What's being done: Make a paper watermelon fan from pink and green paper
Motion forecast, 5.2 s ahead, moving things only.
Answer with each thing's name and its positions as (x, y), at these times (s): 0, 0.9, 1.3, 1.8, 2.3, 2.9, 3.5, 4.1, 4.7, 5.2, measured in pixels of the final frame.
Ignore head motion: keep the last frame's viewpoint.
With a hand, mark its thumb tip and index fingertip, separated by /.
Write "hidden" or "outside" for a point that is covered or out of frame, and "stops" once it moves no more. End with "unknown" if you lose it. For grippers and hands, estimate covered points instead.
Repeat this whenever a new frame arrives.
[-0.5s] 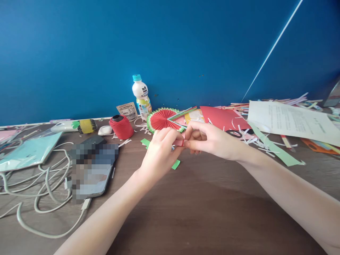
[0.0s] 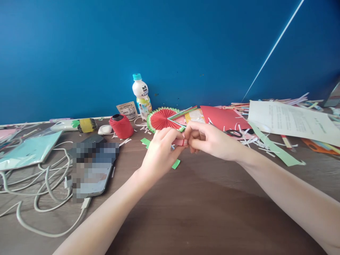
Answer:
pink and green pleated paper fan: (181, 142) (180, 144) (181, 144) (180, 142) (180, 141) (179, 142) (180, 142) (180, 144) (171, 135) (166, 130)
left hand: (182, 143)/(182, 145) (184, 144)/(183, 145) (183, 144)/(183, 146) (180, 142)/(181, 143) (186, 142)/(179, 143) (179, 144)/(181, 146) (184, 144)/(182, 145) (177, 144)/(179, 149) (169, 136)/(164, 136) (161, 129)/(157, 123)
right hand: (190, 143)/(188, 142) (184, 146)/(190, 144) (186, 146)/(191, 144) (185, 146)/(189, 144) (189, 140)/(189, 140) (188, 143)/(187, 147) (190, 142)/(190, 146) (188, 145)/(187, 149) (206, 124)/(208, 127) (219, 120)/(214, 124)

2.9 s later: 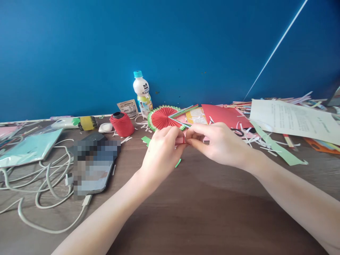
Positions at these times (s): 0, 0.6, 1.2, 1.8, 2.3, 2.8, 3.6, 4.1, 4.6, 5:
pink and green pleated paper fan: (181, 140) (181, 140) (181, 142) (172, 133) (167, 128) (172, 134) (168, 131) (174, 131) stops
long folded pink paper strip: hidden hidden hidden (200, 137) (200, 137) (195, 137) (202, 118) (191, 132) stops
left hand: (180, 142)/(182, 144) (185, 143)/(184, 143) (179, 142)/(180, 147) (170, 134)/(165, 134) (162, 127)/(158, 121) (166, 133)/(172, 130) (164, 125)/(164, 123) (169, 130)/(171, 123) stops
right hand: (190, 141)/(188, 145) (192, 141)/(191, 144) (190, 143)/(188, 148) (208, 122)/(209, 125) (221, 118)/(215, 122) (194, 133)/(189, 135) (199, 116)/(200, 130) (189, 128)/(198, 138) stops

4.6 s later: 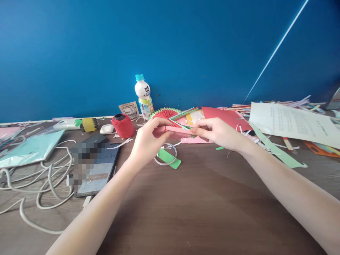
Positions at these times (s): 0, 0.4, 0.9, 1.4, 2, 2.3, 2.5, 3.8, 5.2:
pink and green pleated paper fan: (174, 132) (175, 132) (176, 133) (176, 132) (175, 135) (175, 136) (174, 137) (172, 145) (171, 148)
long folded pink paper strip: (191, 133) (192, 133) (192, 133) (192, 132) (191, 133) (189, 133) (188, 137) (187, 172) (181, 177)
left hand: (171, 132)/(172, 127) (171, 131)/(171, 127) (169, 132)/(171, 129) (169, 131)/(171, 129) (172, 129)/(171, 127) (174, 126)/(170, 125) (170, 123)/(168, 125) (169, 126)/(175, 127) (165, 123)/(168, 137)
right hand: (190, 129)/(200, 139) (189, 130)/(199, 139) (191, 129)/(197, 137) (189, 130)/(202, 137) (188, 131)/(197, 138) (186, 132)/(194, 139) (183, 134)/(189, 141) (175, 156)/(162, 141) (168, 161)/(173, 156)

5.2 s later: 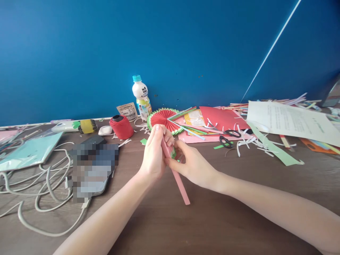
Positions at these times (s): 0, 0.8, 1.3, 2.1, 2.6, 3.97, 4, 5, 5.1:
pink and green pleated paper fan: (168, 148) (170, 145) (188, 136) (193, 139) stops
long folded pink paper strip: (177, 177) (185, 173) (204, 150) (215, 160) hidden (214, 162) stops
thin roll of double-sided tape: (163, 155) (163, 155) (163, 155) (168, 143) (170, 140) (169, 140) (169, 140) (165, 140) (165, 140)
left hand: (162, 124)/(165, 137) (160, 126)/(168, 131) (161, 133)/(165, 135) (167, 147)/(168, 150) (178, 141)/(179, 133) (167, 142)/(175, 149) (167, 142)/(175, 148) (166, 139)/(173, 140) (165, 137)/(170, 140)
right hand: (166, 161)/(170, 156) (170, 158)/(172, 156) (188, 142)/(189, 140) (196, 145)/(189, 124) (181, 140)/(170, 129) (182, 137)/(188, 139) (182, 137)/(188, 139) (186, 148)/(188, 153) (188, 152)/(191, 157)

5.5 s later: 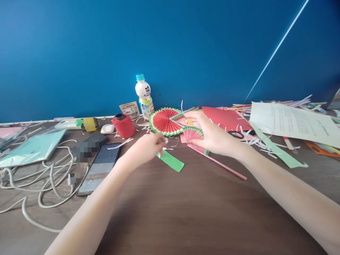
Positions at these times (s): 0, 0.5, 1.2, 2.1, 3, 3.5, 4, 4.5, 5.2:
pink and green pleated paper fan: (194, 137) (194, 137) (196, 140) (169, 133) (192, 117) (187, 125) (187, 133) (188, 135) (189, 135)
long folded pink paper strip: (219, 164) (220, 162) (222, 161) (176, 177) hidden hidden hidden hidden hidden
thin roll of double-sided tape: (162, 143) (153, 153) stops
short white piece of tape: (182, 107) (179, 109) (198, 107) (191, 96) (211, 71) (193, 95) (189, 128) (187, 134) (189, 134)
left hand: (166, 142)/(166, 149) (179, 146)/(179, 147) (189, 151)/(188, 136) (160, 124)/(160, 124) (186, 126)/(191, 125) (179, 123)/(181, 126) (188, 132)/(189, 128) (194, 140)/(190, 124) (198, 143)/(193, 125)
right hand: (188, 140)/(182, 117) (195, 139)/(178, 120) (198, 131)/(195, 113) (185, 136)/(196, 105) (202, 124)/(222, 85) (196, 125)/(204, 101) (192, 129)/(199, 125) (198, 121)/(200, 114) (198, 123)/(199, 114)

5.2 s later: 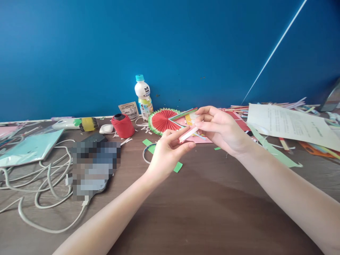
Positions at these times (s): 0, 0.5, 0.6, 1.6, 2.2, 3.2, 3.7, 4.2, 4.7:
left hand: (196, 143)/(192, 125) (196, 142)/(193, 126) (195, 140)/(194, 126) (185, 136)/(190, 126) (186, 136)/(193, 126) (180, 133)/(187, 128) (174, 130)/(182, 127) (175, 130)/(181, 127) (176, 129)/(181, 130)
right hand: (196, 124)/(197, 115) (196, 124)/(197, 115) (196, 124)/(197, 115) (195, 123)/(200, 115) (195, 124)/(198, 118) (194, 125)/(193, 120) (196, 126)/(192, 127) (194, 127)/(192, 130) (191, 133)/(191, 133)

